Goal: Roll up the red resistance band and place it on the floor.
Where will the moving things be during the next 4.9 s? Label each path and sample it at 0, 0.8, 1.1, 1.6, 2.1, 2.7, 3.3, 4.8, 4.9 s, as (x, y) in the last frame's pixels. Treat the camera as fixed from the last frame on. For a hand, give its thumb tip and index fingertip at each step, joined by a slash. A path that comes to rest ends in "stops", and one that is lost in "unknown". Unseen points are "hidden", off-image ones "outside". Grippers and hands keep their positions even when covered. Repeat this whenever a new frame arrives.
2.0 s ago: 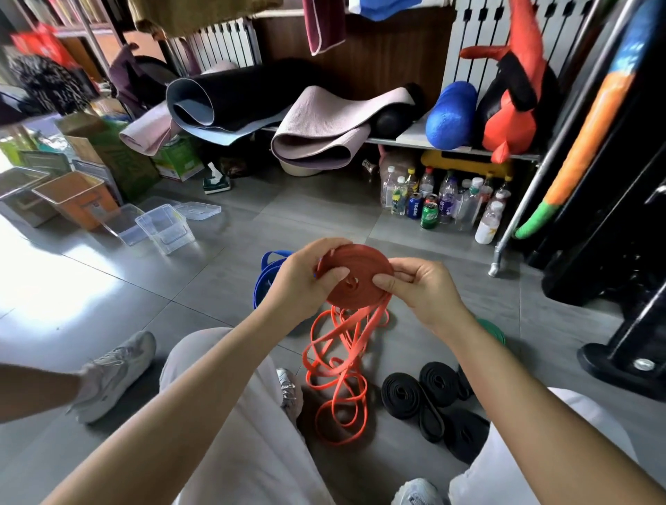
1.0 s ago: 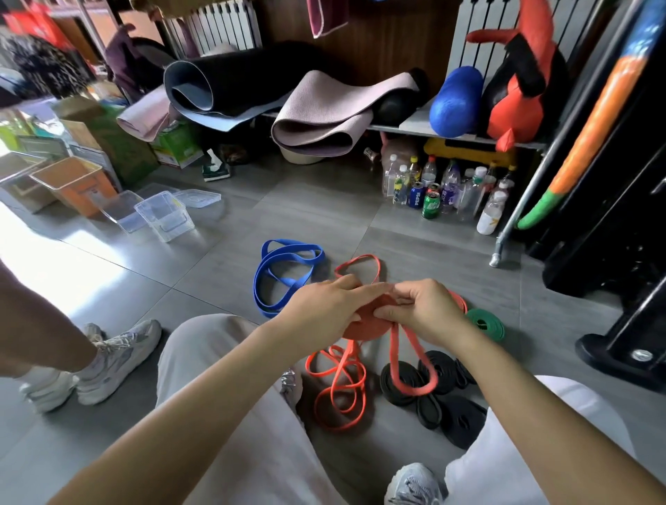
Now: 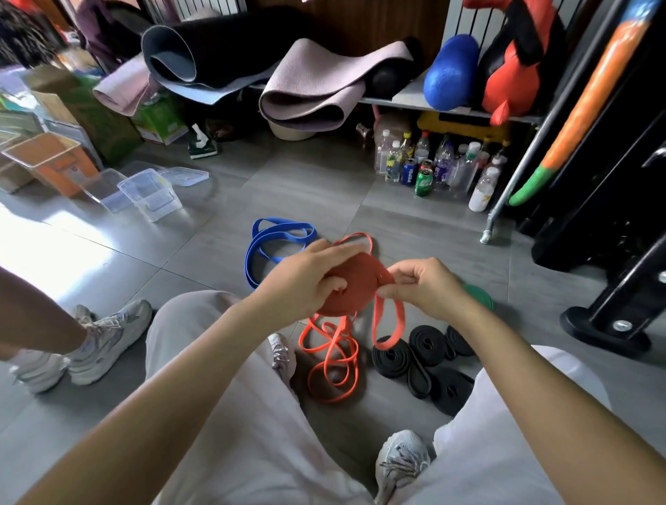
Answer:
red resistance band: (354, 283) (298, 269) (319, 275) (361, 307) (361, 305) (356, 274) (358, 304) (417, 229) (418, 245)
left hand: (340, 278)/(365, 239) (287, 266)/(300, 224) (309, 272)/(326, 232) (348, 303)/(378, 277) (350, 301)/(367, 266) (345, 266)/(341, 234) (353, 299)/(364, 264) (407, 223)/(398, 203) (407, 238)/(403, 222)
right hand: (377, 296)/(375, 284) (423, 296)/(420, 301) (415, 298)/(412, 312) (371, 310)/(371, 283) (372, 299)/(368, 284) (386, 283)/(388, 264) (379, 302)/(377, 283) (436, 228)/(445, 223) (431, 246)/(442, 241)

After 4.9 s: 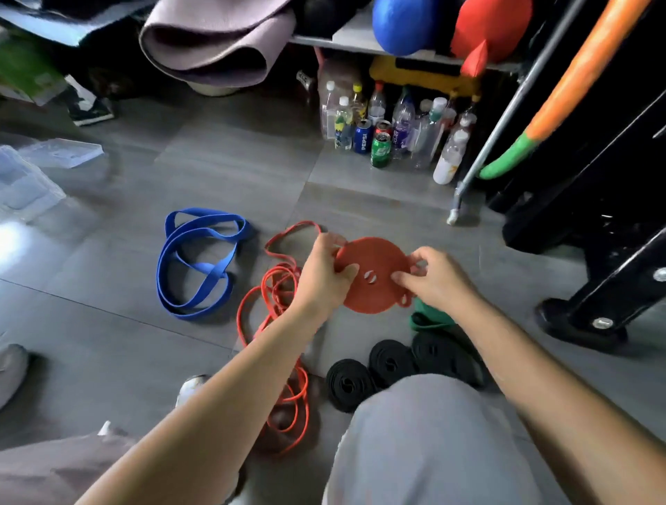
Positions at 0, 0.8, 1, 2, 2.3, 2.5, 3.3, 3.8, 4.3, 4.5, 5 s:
red resistance band: (371, 275) (374, 297) stops
red resistance band: (288, 255) (288, 255) (288, 255) (288, 255) (288, 255) (299, 270) (234, 268) (282, 331) (281, 382) (239, 489) outside
left hand: (354, 267)/(347, 243) (364, 292)/(361, 284) (358, 294)/(356, 281) (350, 301)/(344, 286) (310, 336)/(305, 324) (308, 350)/(308, 343) (149, 190)/(161, 180) outside (107, 306)/(105, 305) (185, 385)/(191, 380) (202, 481)/(218, 444)
right hand: (389, 274)/(404, 266) (381, 298)/(391, 299) (386, 296)/(395, 294) (379, 299)/(386, 291) (338, 315)/(340, 306) (337, 324)/(339, 314) (203, 232)/(209, 211) (274, 352)/(276, 355) (284, 378)/(289, 375) (250, 449)/(287, 379) (230, 486)/outside

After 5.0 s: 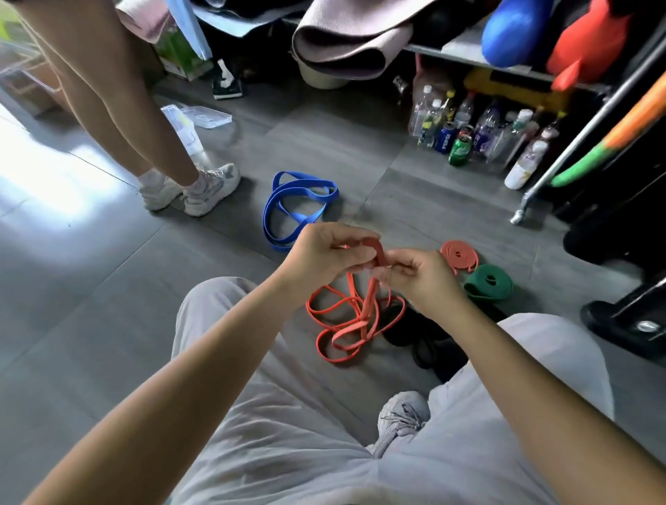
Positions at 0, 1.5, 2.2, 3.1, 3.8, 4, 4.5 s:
red resistance band: (370, 256) (378, 290) (385, 295) (375, 277) (372, 274) (371, 274) (383, 288)
left hand: (367, 255)/(376, 242) (375, 295)/(381, 287) (383, 295)/(387, 287) (372, 286)/(372, 278) (373, 280)/(382, 276) (372, 280)/(379, 276) (378, 297)/(383, 280)
right hand: (370, 274)/(367, 264) (380, 305)/(378, 293) (388, 303)/(389, 295) (388, 296)/(387, 285) (377, 285)/(377, 280) (376, 282)/(376, 275) (384, 300)/(381, 289)

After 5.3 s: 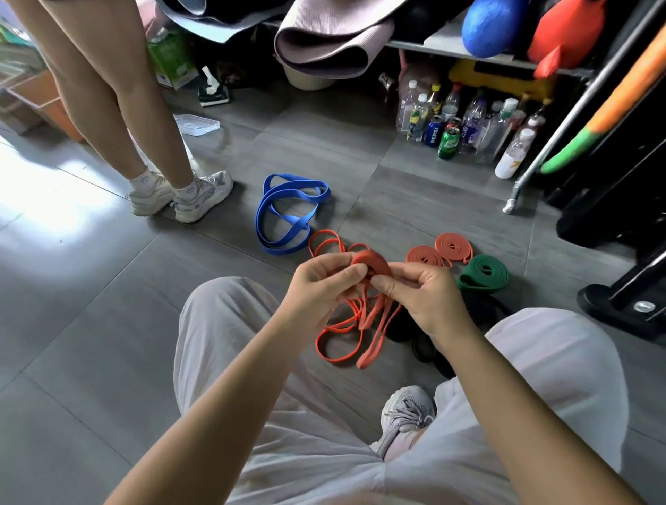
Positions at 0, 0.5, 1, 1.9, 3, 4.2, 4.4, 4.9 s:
red resistance band: (369, 264) (373, 263) (376, 277) (380, 267) (368, 251) (367, 190) (369, 152) (370, 175)
left hand: (368, 269)/(372, 265) (363, 271)/(366, 260) (376, 281)/(382, 264) (376, 275)/(379, 250) (367, 255)/(373, 241) (354, 191)/(376, 156) (363, 159)/(361, 107) (356, 173)/(394, 134)
right hand: (369, 282)/(368, 267) (375, 280)/(375, 265) (379, 287)/(377, 285) (385, 275)/(378, 268) (371, 262)/(366, 250) (375, 211)/(376, 186) (380, 181)/(381, 151) (377, 180)/(371, 152)

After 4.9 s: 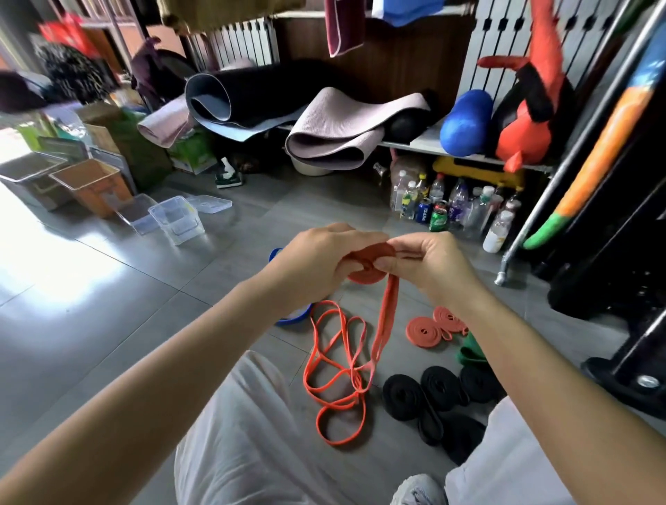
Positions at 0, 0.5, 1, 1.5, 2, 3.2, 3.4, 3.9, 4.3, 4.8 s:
red resistance band: (369, 262) (382, 196) (379, 252) (380, 214) (376, 253) (371, 256) (371, 259) (372, 214) (375, 245) (374, 226)
left hand: (358, 261)/(387, 232) (374, 205)/(368, 159) (375, 249)/(394, 217) (369, 217)/(371, 177) (367, 243)/(374, 235) (366, 241)/(369, 236) (367, 254)/(376, 235) (365, 215)/(380, 165) (369, 247)/(396, 188) (366, 223)/(388, 181)
right hand: (375, 266)/(370, 245) (397, 223)/(399, 196) (386, 258)/(376, 241) (396, 247)/(394, 226) (385, 263)/(382, 244) (389, 262)/(390, 243) (386, 265)/(386, 247) (394, 240)/(393, 210) (391, 249)/(386, 227) (392, 254)/(389, 230)

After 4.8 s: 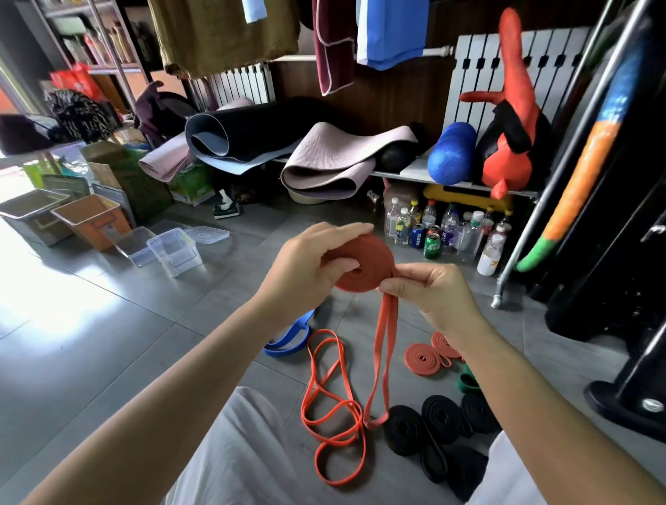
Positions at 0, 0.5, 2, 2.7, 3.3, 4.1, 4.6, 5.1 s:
red resistance band: (360, 262) (363, 286) (340, 267) (281, 244) (279, 257) (340, 288) (345, 274) (346, 282)
left hand: (352, 259)/(371, 221) (362, 288)/(358, 243) (328, 254)/(344, 237) (270, 239)/(275, 208) (272, 250)/(279, 224) (326, 294)/(353, 266) (336, 269)/(348, 242) (330, 264)/(336, 262)
right hand: (379, 288)/(376, 264) (377, 288)/(372, 269) (362, 287)/(357, 279) (400, 402)/(405, 398) (464, 406)/(460, 411) (352, 296)/(350, 278) (355, 281)/(352, 265) (359, 288)/(357, 273)

